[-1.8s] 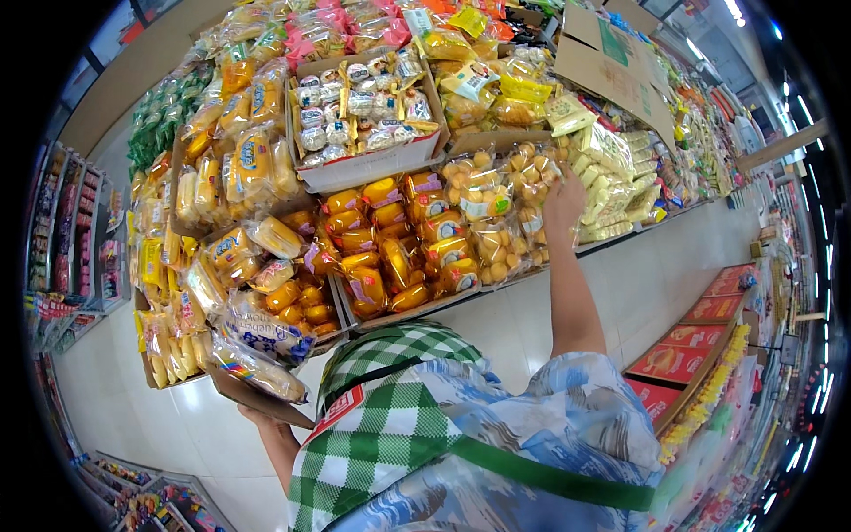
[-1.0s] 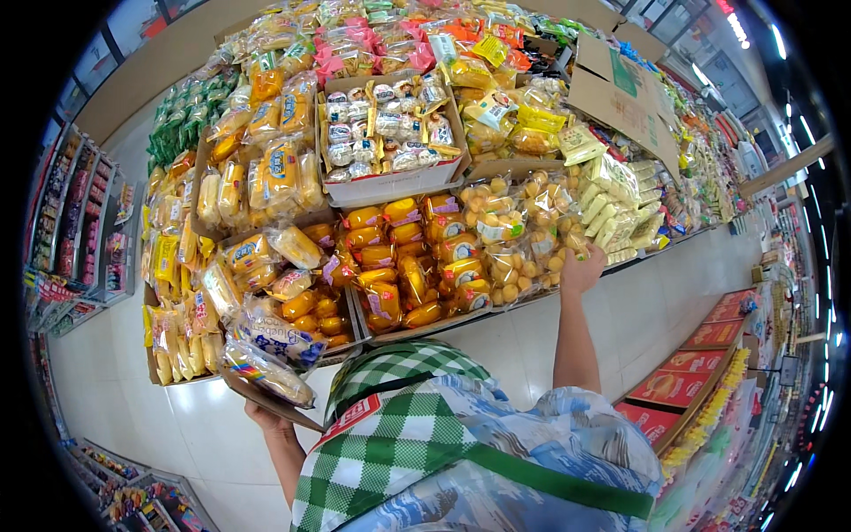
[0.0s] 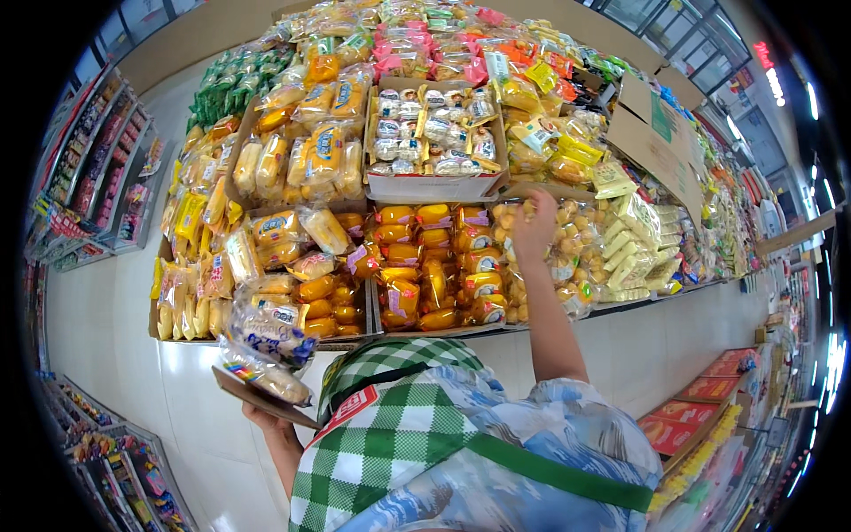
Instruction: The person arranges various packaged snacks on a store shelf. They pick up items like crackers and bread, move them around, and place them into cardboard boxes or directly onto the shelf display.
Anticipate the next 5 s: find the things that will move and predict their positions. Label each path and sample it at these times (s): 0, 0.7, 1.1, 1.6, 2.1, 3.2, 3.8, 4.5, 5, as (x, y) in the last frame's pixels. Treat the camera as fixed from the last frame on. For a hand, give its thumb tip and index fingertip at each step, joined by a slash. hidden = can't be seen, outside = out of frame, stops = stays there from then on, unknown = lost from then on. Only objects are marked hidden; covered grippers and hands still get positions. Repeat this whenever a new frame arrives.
flat brown cardboard piece: (262, 398) (271, 386) (272, 383) (278, 379) (302, 353) (268, 380) (273, 367) stops
bunch of blueberry bread packs with rainbow print: (271, 348) (283, 337) (286, 337) (289, 331) (315, 308) (291, 347) (299, 342) stops
orange bun packet: (433, 283) (433, 283) (433, 283) (433, 283) (433, 283) (432, 269) (437, 235) (436, 236) (432, 229)
left hand: (240, 383)/(253, 359) (255, 373)/(267, 352) (256, 368)/(270, 349) (261, 364)/(273, 348) (267, 348)/(287, 328) (259, 374)/(276, 357) (258, 367)/(281, 349) stops
right hand: (521, 209)/(532, 194) (421, 216)/(415, 207) (361, 299)/(354, 290) (393, 200)/(386, 192) (332, 293)/(323, 279) (428, 282)/(434, 246) (441, 238)/(454, 212) (436, 247)/(457, 214) (439, 243)/(449, 211)

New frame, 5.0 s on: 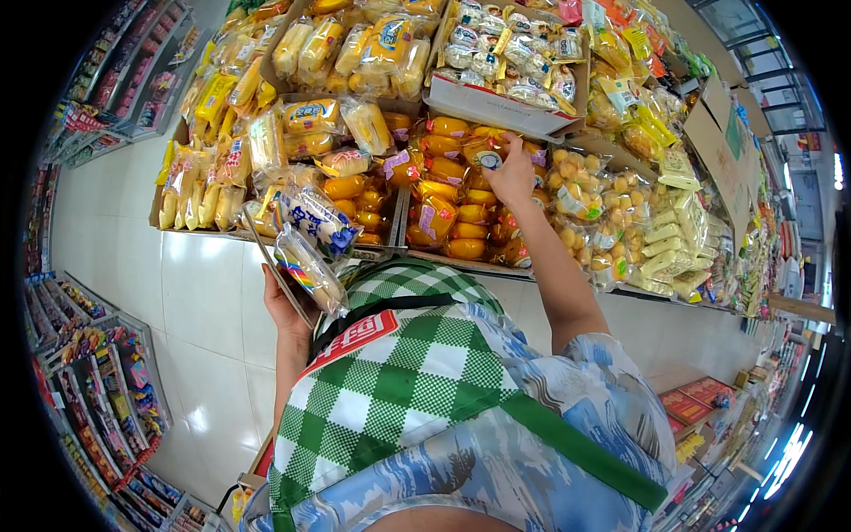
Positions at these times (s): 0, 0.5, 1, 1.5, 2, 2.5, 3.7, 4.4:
flat brown cardboard piece: (277, 269) (278, 275) (282, 272) (282, 272) (280, 272) (277, 266) (279, 265) (280, 204)
bunch of blueberry bread packs with rainbow print: (315, 246) (317, 252) (319, 246) (318, 248) (317, 248) (316, 246) (317, 242) (315, 182)
orange bun packet with purple label: (402, 166) (402, 166) (402, 166) (398, 164) (491, 184) stops
orange bun packet: (431, 221) (431, 221) (431, 221) (431, 221) (431, 221) (431, 221) (477, 209) (484, 206)
left hand: (260, 265)/(289, 251) (260, 272)/(290, 261) (263, 268)/(291, 256) (264, 268)/(293, 257) (262, 268)/(292, 257) (262, 265)/(293, 251) (262, 262)/(290, 250) (270, 205)/(290, 187)
right hand: (489, 169)/(507, 139) (510, 165)/(499, 142) (455, 159)/(458, 135) (412, 174)/(408, 147) (504, 197)/(507, 178) (491, 196)/(493, 179) (495, 219)/(491, 195) (499, 214)/(495, 194)

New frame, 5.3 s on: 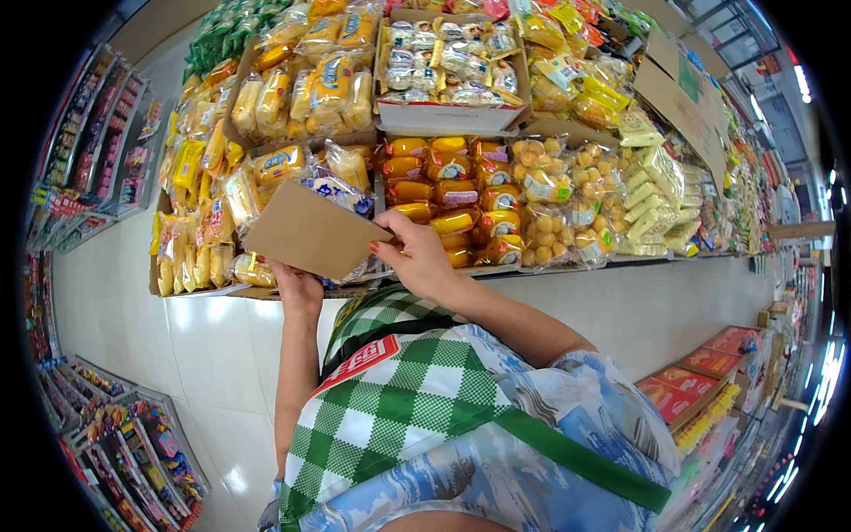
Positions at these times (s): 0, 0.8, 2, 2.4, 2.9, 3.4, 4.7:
flat brown cardboard piece: (314, 231) (522, 317) (504, 279) hidden hidden hidden hidden
bunch of blueberry bread packs with rainbow print: (340, 197) (308, 221) (302, 224) (289, 234) (277, 253) (259, 277) (273, 261)
pale bread in clear wrapper: (347, 165) (347, 165) (347, 165) (347, 165) (347, 165) (330, 167) (289, 117)
left hand: (270, 246)/(290, 227) (274, 246)/(291, 227) (271, 241)/(290, 223) (261, 254)/(285, 233) (264, 262)/(277, 240) (258, 273)/(269, 252) (273, 258)/(283, 238)
right hand: (373, 246)/(374, 230) (532, 344)/(535, 344) (512, 271)/(517, 271) (512, 273)/(517, 278) (473, 254)/(477, 253) (342, 186)/(343, 152) (284, 54)/(281, 43)

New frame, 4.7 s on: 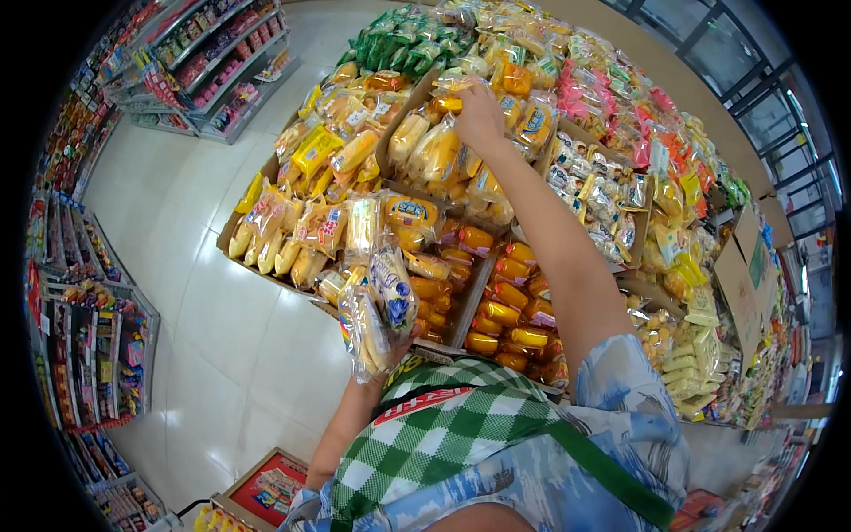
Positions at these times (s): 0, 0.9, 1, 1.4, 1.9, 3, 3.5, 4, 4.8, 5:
orange bun packet with purple label: (541, 314) (541, 314) (541, 314) (541, 314) (541, 314) (541, 314) (541, 314) (541, 314) (554, 297) (547, 298)
orange bun packet: (449, 101) (452, 251) (447, 276) (450, 279) (518, 320) (491, 330) stops
left hand: (380, 305)/(396, 291) (407, 306)/(407, 296) (370, 293)/(392, 283) (370, 298)/(392, 286) (367, 301)/(392, 289) (365, 295)/(393, 282) (364, 293)/(394, 283) (367, 298)/(397, 283) (358, 302)/(399, 282) (357, 299)/(397, 281)
right hand: (461, 111)/(462, 97) (487, 255)/(489, 255) (468, 295)/(468, 293) (445, 291)/(450, 256) (513, 323)/(518, 303) (492, 343)/(496, 315) (494, 342)/(502, 327) (505, 331)/(510, 319) (574, 302)/(577, 297) (558, 325)/(570, 311)

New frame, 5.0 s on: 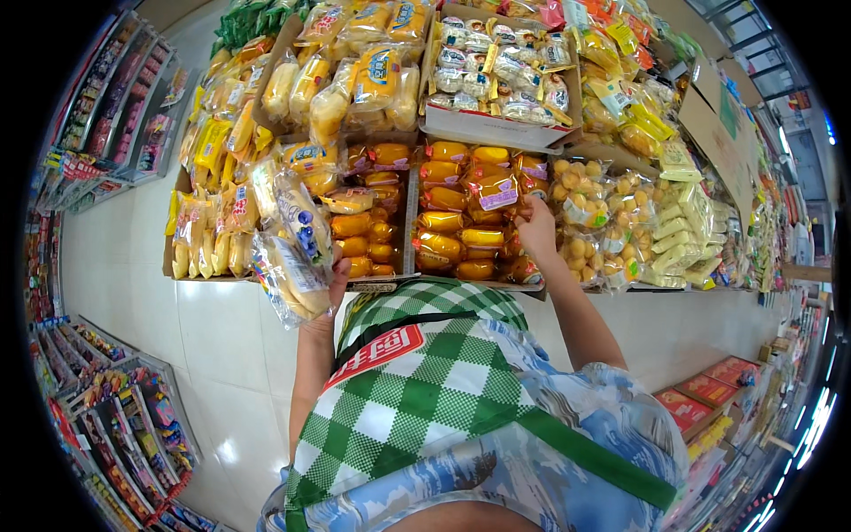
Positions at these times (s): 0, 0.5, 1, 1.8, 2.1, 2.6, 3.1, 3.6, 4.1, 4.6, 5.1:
bunch of blueberry bread packs with rainbow print: (295, 255) (299, 252) (305, 250) (318, 253) (311, 243) (301, 236) (305, 228) (290, 241) (283, 256) (281, 261) (282, 264)
orange bun packet with purple label: (493, 190) (487, 207) (488, 208) (488, 208) (488, 208) (488, 208) (488, 208) (488, 208) (488, 208) (488, 208) hidden
orange bun packet: outside outside outside outside (463, 46) (509, 212) (478, 263) (474, 269) (478, 262) stops
pastry packet with red and blue label: (347, 201) (347, 201) (347, 201) (347, 201) (347, 201) (347, 201) (347, 201) (347, 201) (347, 201) (344, 199) (439, 169)
left hand: (276, 264)/(310, 230) (289, 255)/(308, 232) (297, 249)/(315, 229) (302, 253)/(322, 237) (310, 239)/(323, 226) (296, 242)/(316, 229) (291, 238)/(315, 223) (285, 248)/(306, 232) (269, 262)/(292, 244) stops
right hand: (516, 216)/(524, 197) (498, 205)/(499, 174) (451, 110)/(453, 87) outside (504, 25)/(445, 28) (530, 199)/(501, 183) (486, 257)/(474, 239) (497, 262)/(471, 238) (463, 237)/(464, 208) (356, 202)/(358, 189) (476, 167)/(466, 162)

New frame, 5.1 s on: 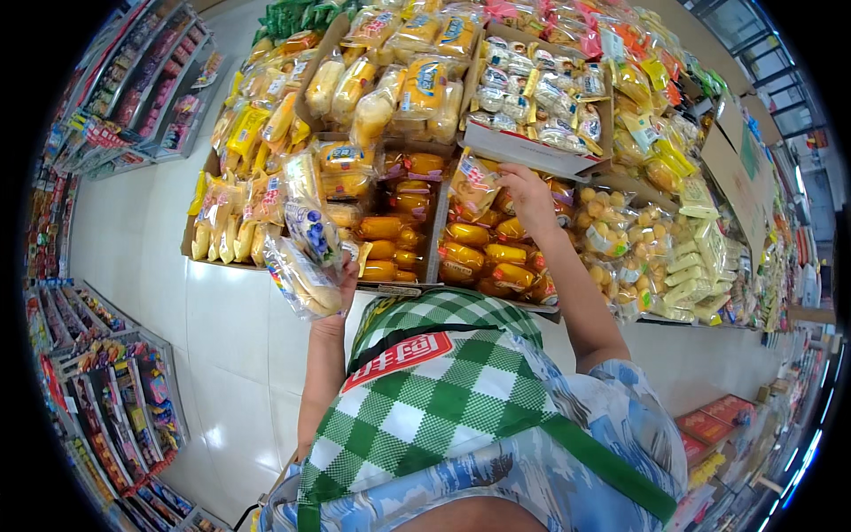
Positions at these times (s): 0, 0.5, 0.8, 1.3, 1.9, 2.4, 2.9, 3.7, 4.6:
bunch of blueberry bread packs with rainbow print: (308, 258) (309, 254) (317, 254) (337, 248) (328, 248) (338, 240) (388, 241) (468, 216) (389, 203)
pastry packet with red and blue label: (265, 198) (265, 198) (265, 198) (265, 198) (265, 198) (265, 198) (265, 198) (267, 195) (447, 225)
left hand: (298, 256)/(317, 241) (303, 250)/(320, 238) (311, 252)/(326, 239) (313, 264)/(332, 235) (305, 264)/(330, 237) (309, 257)/(333, 235) (381, 252)/(361, 221) (285, 201)/(250, 192) (424, 250)/(436, 214)
right hand: (509, 187)/(500, 181) (514, 205)/(519, 191) (521, 182)/(526, 168) (478, 198)/(490, 187) (503, 196)/(503, 197) (500, 197)/(497, 187) (403, 282)/(419, 199) (486, 247)/(484, 210) (462, 219)/(458, 206)

